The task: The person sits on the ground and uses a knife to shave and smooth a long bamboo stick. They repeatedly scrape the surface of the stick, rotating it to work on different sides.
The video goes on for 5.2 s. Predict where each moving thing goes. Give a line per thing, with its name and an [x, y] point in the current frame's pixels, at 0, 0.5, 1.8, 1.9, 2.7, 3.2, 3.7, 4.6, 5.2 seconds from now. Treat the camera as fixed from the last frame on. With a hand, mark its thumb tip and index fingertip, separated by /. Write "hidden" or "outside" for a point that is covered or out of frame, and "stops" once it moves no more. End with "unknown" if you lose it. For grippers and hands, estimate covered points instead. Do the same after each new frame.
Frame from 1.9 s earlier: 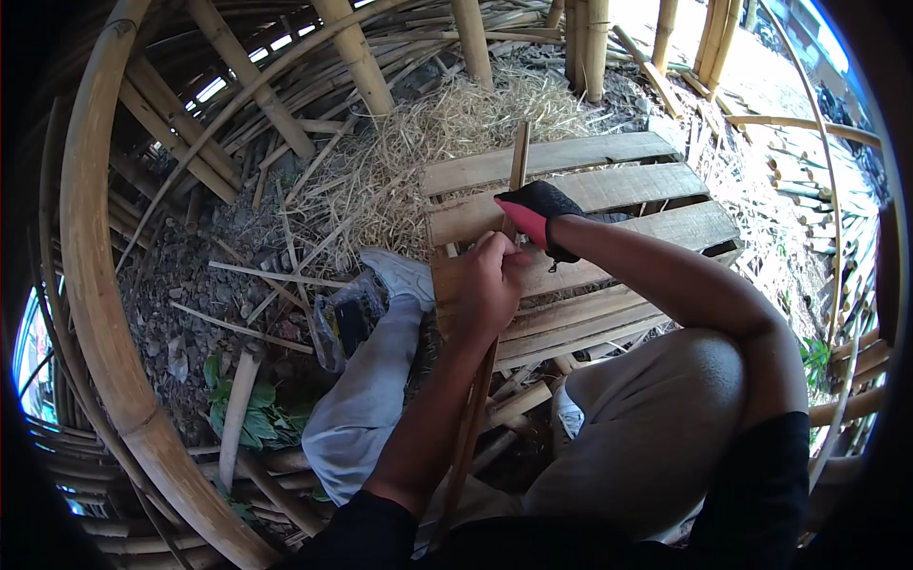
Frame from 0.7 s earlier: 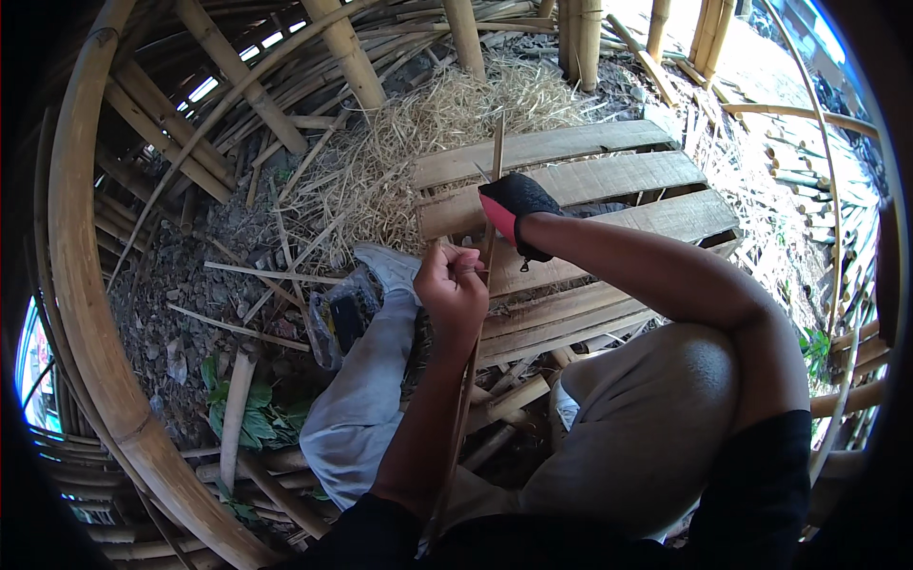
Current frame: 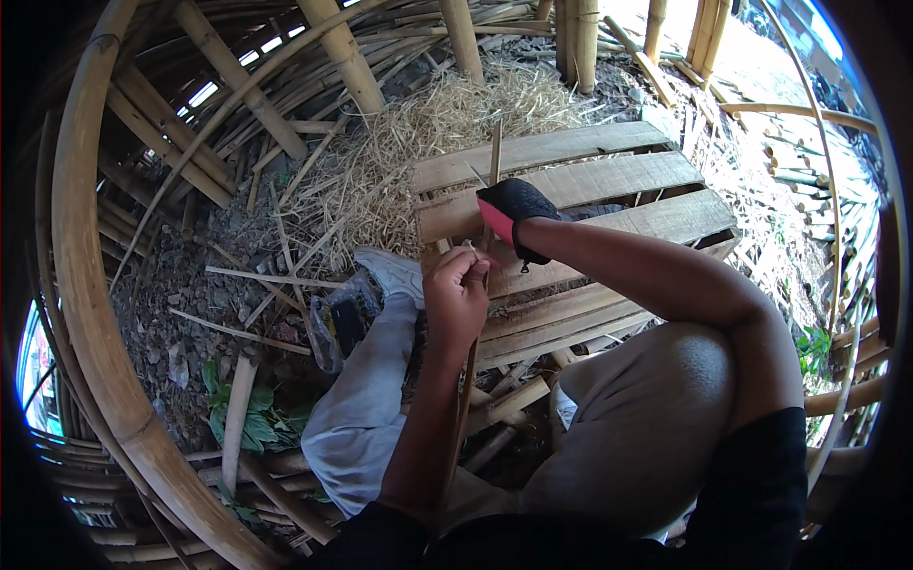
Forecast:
long bamboo stick: [475, 335] [475, 335] [476, 322] [476, 320] [478, 317] [469, 317] [472, 318] [451, 303] [460, 312]
knife with pink handle: [485, 182] [484, 184] [481, 179] [483, 179] [486, 180] [490, 189] [495, 202] [479, 223] [479, 241]
thin bamboo shaving: [468, 247] [475, 243] [377, 238] [390, 286] hidden hidden hidden hidden hidden
left hand: [482, 257]/[488, 264] [481, 255]/[489, 273] [387, 230]/[401, 234] [405, 275]/[402, 253] [383, 243]/[400, 252] [442, 347]/[478, 366] [458, 381]/[459, 406] [432, 373]/[457, 378] [441, 379]/[469, 376]
right hand: [482, 199]/[496, 215] [476, 197]/[495, 212] [492, 205]/[498, 219] [491, 198]/[495, 216] [488, 196]/[496, 208] [459, 198]/[477, 214] [488, 206]/[515, 226] [488, 252]/[501, 247] [490, 254]/[493, 242]

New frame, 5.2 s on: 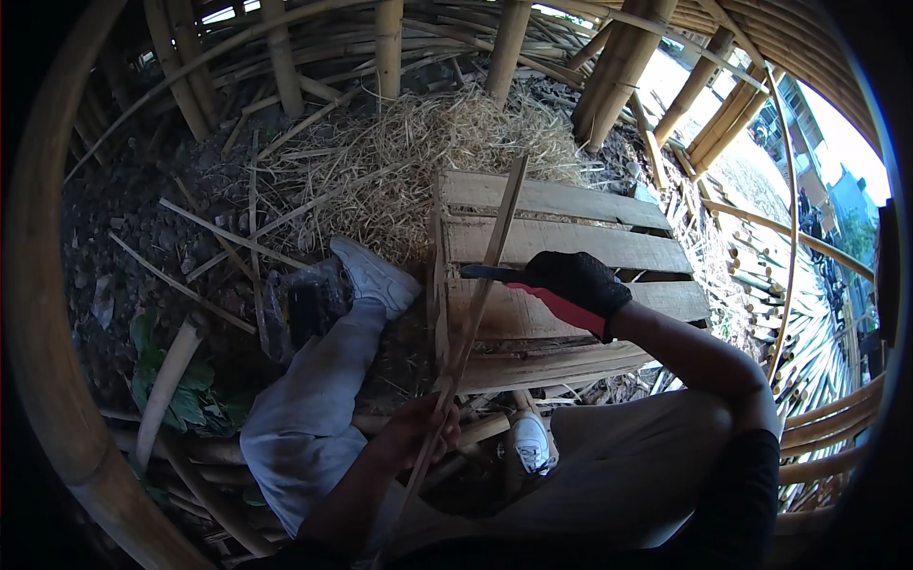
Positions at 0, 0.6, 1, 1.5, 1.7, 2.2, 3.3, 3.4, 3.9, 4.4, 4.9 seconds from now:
long bamboo stick: [466, 339] [463, 341] [486, 344] [490, 349] [498, 352] [488, 353] [490, 360] [487, 365] [495, 361] [495, 358] [503, 354]
knife with pink handle: [508, 275] [505, 283] [513, 235] [507, 253] [502, 315] [501, 296] [499, 309] [489, 351] [501, 315] [495, 310] [481, 364]
left hand: [435, 405]/[459, 406] [441, 377]/[451, 407] [452, 390]/[458, 429] [457, 400]/[460, 433] [457, 396]/[463, 430] [455, 403]/[464, 430] [459, 410]/[464, 434] [460, 408]/[465, 434] [461, 414]/[470, 436] stops
right hand: [519, 292]/[518, 279] [523, 298]/[520, 288] [532, 246]/[523, 245] [521, 279]/[515, 279] [523, 304]/[515, 297] [515, 305]/[509, 300] [516, 332]/[508, 328] [509, 347]/[502, 342] [512, 343]/[502, 336] [518, 326]/[512, 320] [507, 357]/[500, 350]

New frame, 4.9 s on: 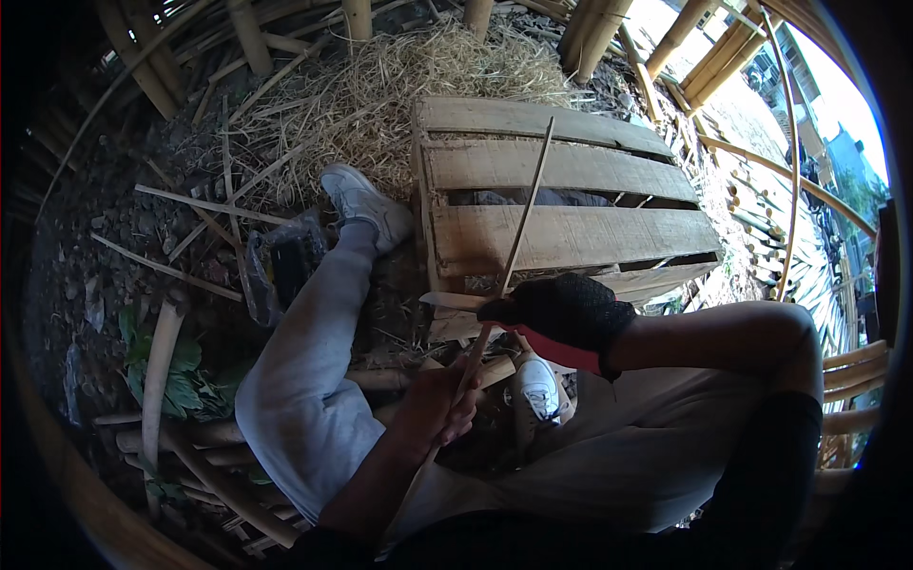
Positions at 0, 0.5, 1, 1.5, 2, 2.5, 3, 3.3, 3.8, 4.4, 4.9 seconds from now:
knife with pink handle: [478, 304] [478, 292] [500, 248] [502, 232] [490, 258] [488, 257] [485, 260] [507, 210] [505, 203] [525, 188] [523, 175]
left hand: [464, 360]/[475, 384] [458, 360]/[471, 386] [457, 359]/[467, 388] [462, 363]/[479, 379] [474, 390]/[495, 354] [472, 391]/[496, 366] [450, 376]/[472, 417] [452, 371]/[457, 410] [457, 363]/[462, 405] [451, 361]/[456, 406] [453, 365]/[452, 404]
right hand: [506, 294]/[499, 286] [495, 296]/[504, 294] [519, 258]/[512, 257] [520, 242]/[523, 252] [522, 273]/[505, 266] [531, 279]/[498, 263] [512, 275]/[497, 269] [520, 233]/[523, 233] [532, 234]/[519, 236] [540, 230]/[539, 231] [542, 216]/[543, 220]

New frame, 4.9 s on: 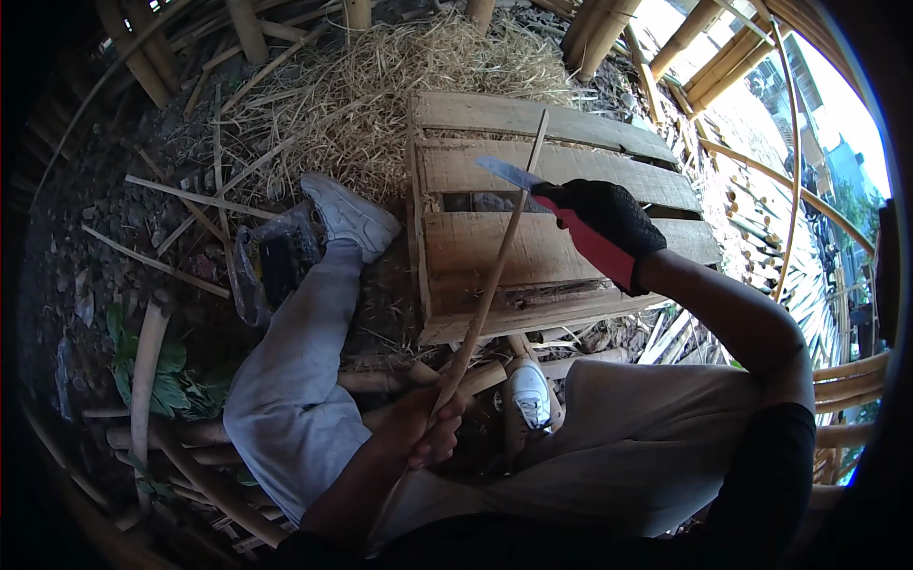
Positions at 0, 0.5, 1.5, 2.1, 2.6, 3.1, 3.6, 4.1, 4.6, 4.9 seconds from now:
knife with pink handle: [526, 181] [505, 204] [496, 251] [493, 228] [495, 223] [497, 216] [492, 229] [482, 309] [508, 247] [496, 263]
right hand: [544, 226]/[545, 229] [535, 219]/[535, 218] [522, 246]/[520, 245] [528, 236]/[508, 229] [531, 232]/[518, 233] [524, 251]/[523, 248] [516, 241]/[518, 247] [510, 293]/[516, 285] [530, 264]/[528, 264] [506, 276]/[511, 274]

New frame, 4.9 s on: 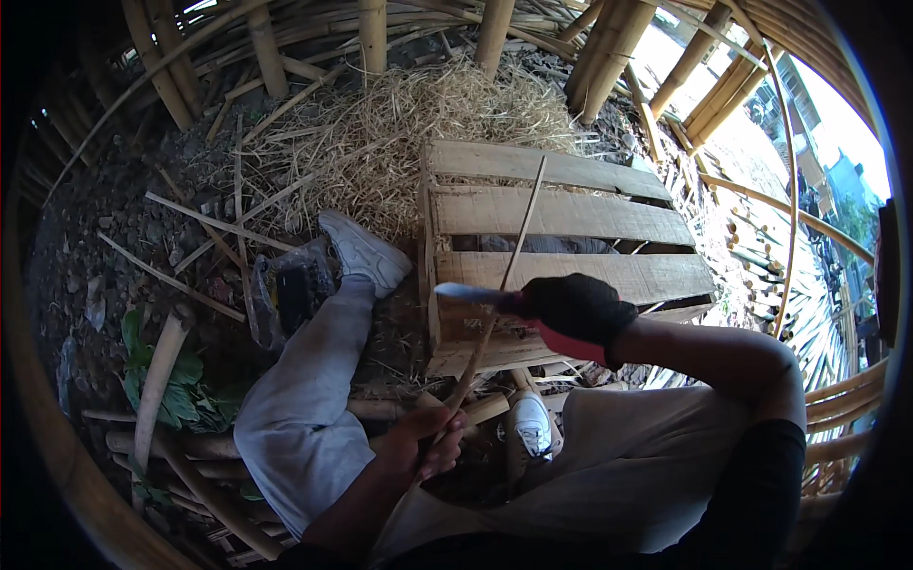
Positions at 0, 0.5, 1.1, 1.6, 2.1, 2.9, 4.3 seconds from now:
knife with pink handle: [495, 298] [492, 262] [494, 265] [497, 255] [481, 299] [477, 299] [502, 230]
left hand: [439, 406]/[449, 432] [438, 407]/[448, 431] [436, 407]/[446, 430] [435, 402]/[448, 429] [432, 402]/[445, 429] [429, 401]/[443, 428] [440, 390]/[456, 411]
right hand: [504, 308]/[509, 308] [514, 299]/[508, 294] [509, 301]/[513, 296] [508, 295]/[514, 301] [505, 291]/[502, 288] [497, 310]/[493, 301] [503, 254]/[502, 250]

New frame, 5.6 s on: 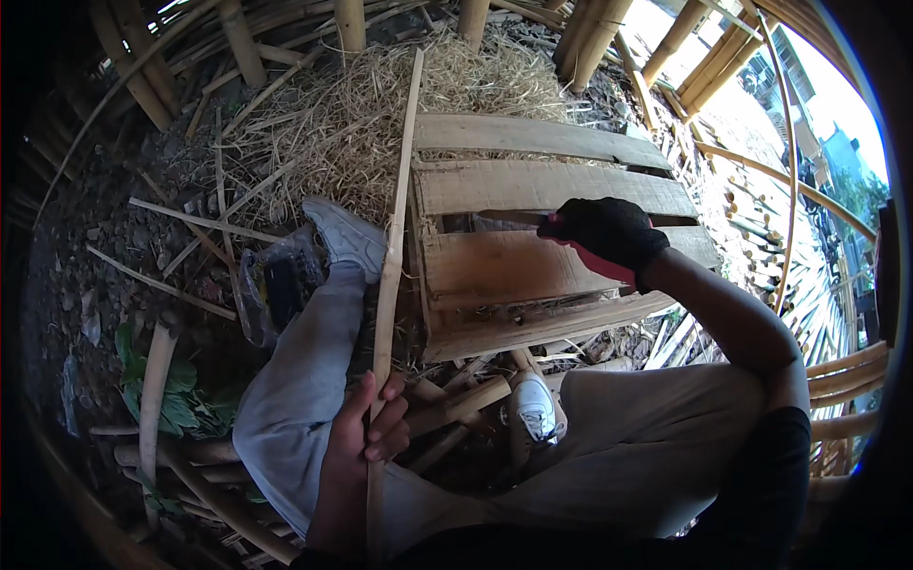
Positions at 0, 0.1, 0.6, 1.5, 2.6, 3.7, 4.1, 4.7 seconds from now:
long bamboo stick: [392, 264] [398, 262] [404, 268] [412, 273] [409, 278] [429, 276] [431, 278] [460, 282]
knife with pink handle: [534, 218] [527, 243] [523, 246] [517, 265] [546, 284] [551, 266] [549, 225] [498, 179]
left hand: [362, 370]/[387, 398] [366, 371]/[392, 399] [373, 369]/[397, 398] [382, 368]/[405, 397] [381, 366]/[402, 397] [393, 374]/[411, 405] [392, 373]/[412, 407] [417, 388]/[435, 419]
right hand: [546, 253]/[549, 246] [551, 256]/[556, 254] [545, 256]/[549, 249] [542, 249]/[543, 248] [574, 258]/[590, 266] [575, 258]/[595, 252] [572, 244]/[579, 242] [528, 197]/[531, 194]

